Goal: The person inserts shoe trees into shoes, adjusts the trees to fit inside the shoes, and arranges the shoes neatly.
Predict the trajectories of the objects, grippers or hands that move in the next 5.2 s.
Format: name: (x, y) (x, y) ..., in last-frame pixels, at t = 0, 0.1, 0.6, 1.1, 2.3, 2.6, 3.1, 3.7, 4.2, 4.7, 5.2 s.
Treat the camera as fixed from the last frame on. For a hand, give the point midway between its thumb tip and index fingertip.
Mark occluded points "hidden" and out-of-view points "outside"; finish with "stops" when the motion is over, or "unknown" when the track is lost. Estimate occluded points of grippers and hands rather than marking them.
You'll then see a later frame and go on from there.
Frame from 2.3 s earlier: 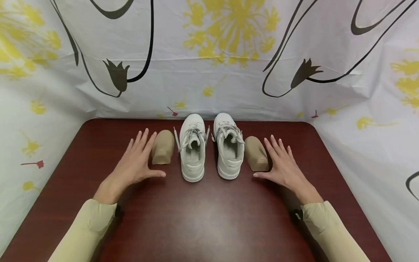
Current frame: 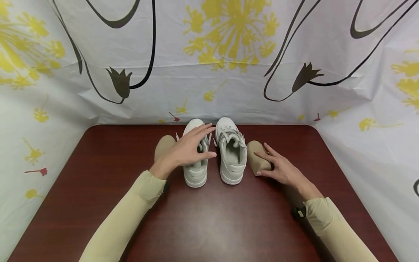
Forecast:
tan cardboard shoe tree: (259, 158) (258, 158) (259, 154) (262, 152) (263, 153) (263, 154) (261, 156) (255, 162) (250, 163) (246, 163) (243, 161)
left hand: (220, 141) (221, 141) (227, 141) (231, 142) (231, 143) (231, 144) (231, 142) stops
right hand: (260, 163) (260, 162) (261, 159) (265, 156) (269, 156) (268, 157) (268, 159) (261, 164) (256, 164) (251, 164) (248, 161)

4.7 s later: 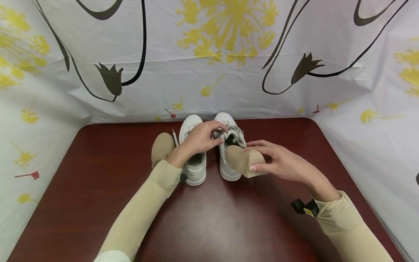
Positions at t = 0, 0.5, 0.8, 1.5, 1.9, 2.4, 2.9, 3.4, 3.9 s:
tan cardboard shoe tree: (245, 161) (243, 159) (242, 158) (240, 155) (240, 155) (237, 152) (236, 151) (235, 149) (233, 148)
right hand: (251, 161) (248, 159) (247, 159) (244, 153) (244, 154) (240, 150) (239, 148) (238, 145) (236, 143)

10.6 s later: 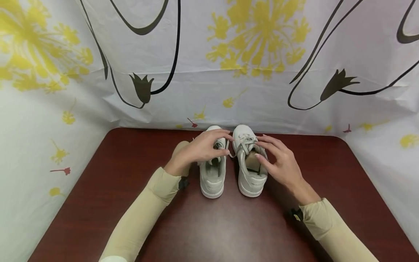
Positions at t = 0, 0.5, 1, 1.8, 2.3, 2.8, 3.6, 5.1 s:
left hand: (234, 145) (221, 142) (212, 145) (205, 148) (200, 153) (200, 157) (196, 162) (193, 162)
right hand: (259, 149) (249, 150) (237, 153) (228, 150) (223, 149) stops

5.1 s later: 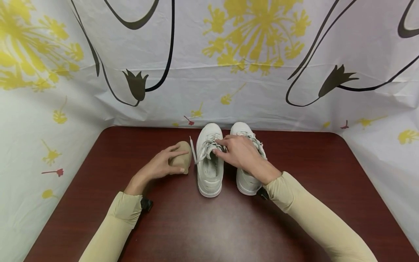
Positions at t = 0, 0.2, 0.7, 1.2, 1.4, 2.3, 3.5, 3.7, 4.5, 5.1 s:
tan cardboard shoe tree: (181, 158) (181, 157) (180, 153) (181, 151) (183, 153) (182, 154) (183, 156) (185, 156) (188, 160) (192, 164)
left hand: (190, 161) (190, 159) (188, 154) (190, 152) (191, 152) (190, 153) (191, 157) (193, 157) (195, 161) (200, 165)

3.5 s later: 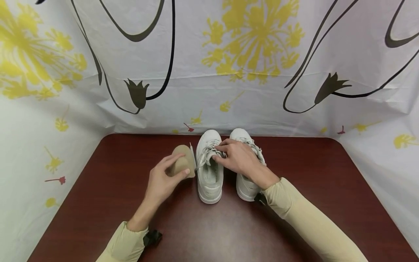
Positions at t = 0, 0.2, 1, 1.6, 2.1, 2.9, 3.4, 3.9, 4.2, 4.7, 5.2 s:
tan cardboard shoe tree: (183, 162) (185, 162) (188, 166) (191, 170) (196, 173) (204, 180) (209, 185) (212, 187) (212, 186) (212, 182) (212, 181)
left hand: (190, 163) (192, 163) (195, 166) (199, 171) (205, 175) (213, 180) (217, 183) (219, 185) (220, 185) (219, 180) (220, 179)

